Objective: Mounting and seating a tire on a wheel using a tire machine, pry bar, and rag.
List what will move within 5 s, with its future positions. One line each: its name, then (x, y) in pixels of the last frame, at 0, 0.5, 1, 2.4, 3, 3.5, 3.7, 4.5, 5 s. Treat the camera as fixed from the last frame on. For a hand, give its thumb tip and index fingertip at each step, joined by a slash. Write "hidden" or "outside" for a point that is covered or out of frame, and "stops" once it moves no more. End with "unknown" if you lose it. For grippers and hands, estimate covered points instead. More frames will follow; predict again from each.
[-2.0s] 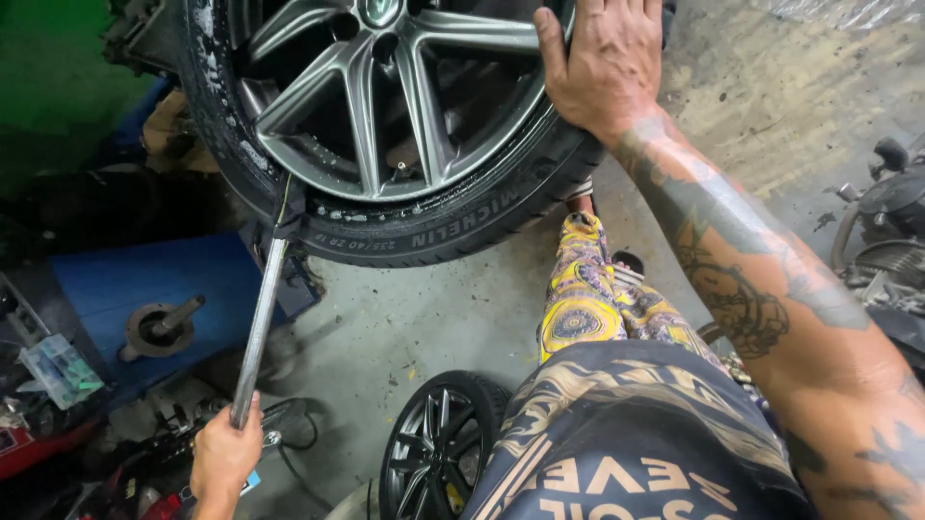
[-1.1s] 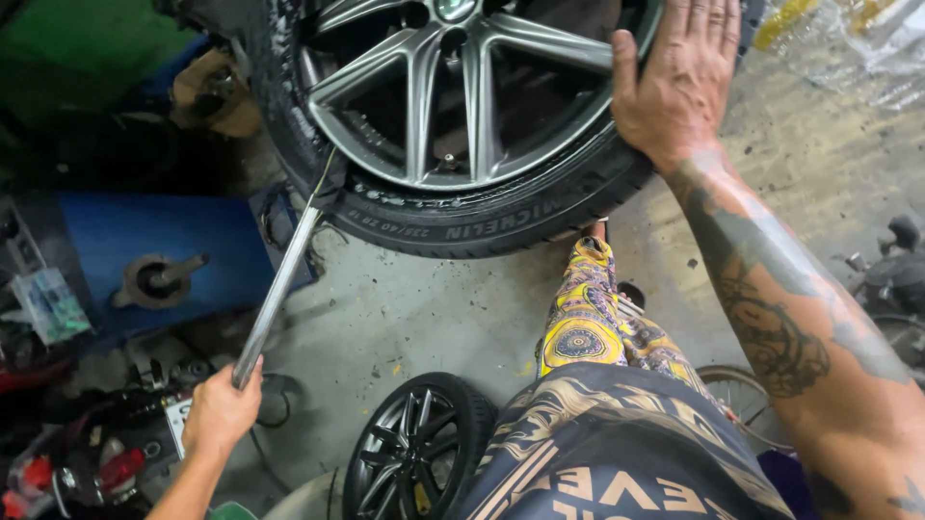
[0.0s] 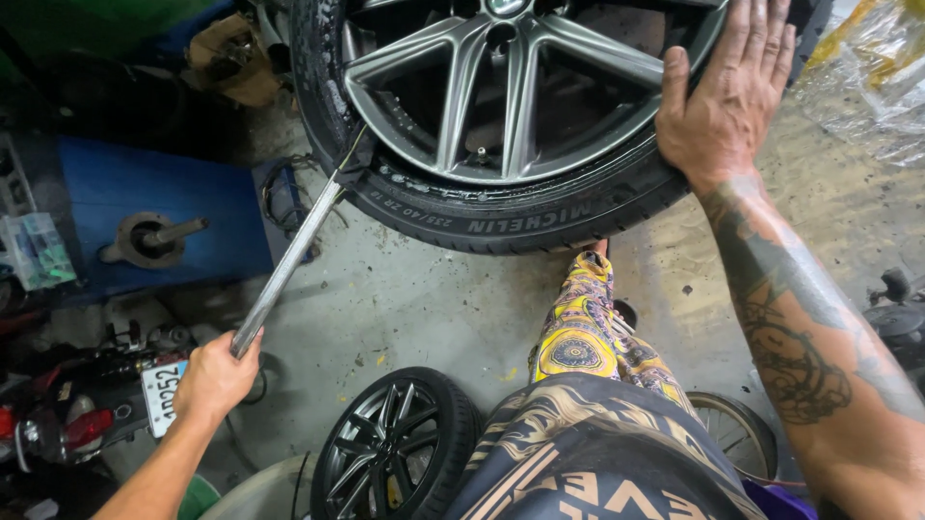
right hand: (673, 51)/outside (681, 43)/outside (682, 44)/outside (682, 43)/outside (684, 40)/outside (686, 45)/outside (690, 41)/outside stops

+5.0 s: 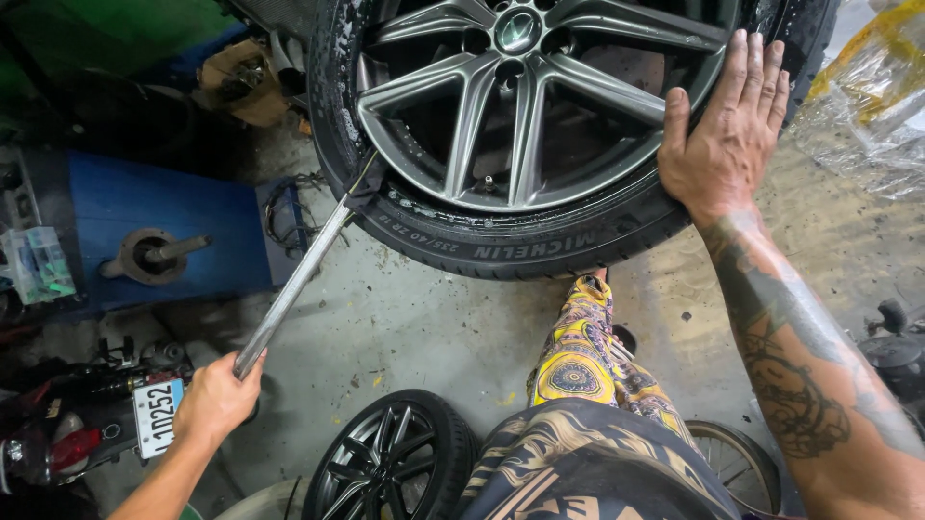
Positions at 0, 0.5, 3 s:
left hand: (263, 354)/(252, 372) (264, 352)/(254, 371) (268, 378)/(260, 377)

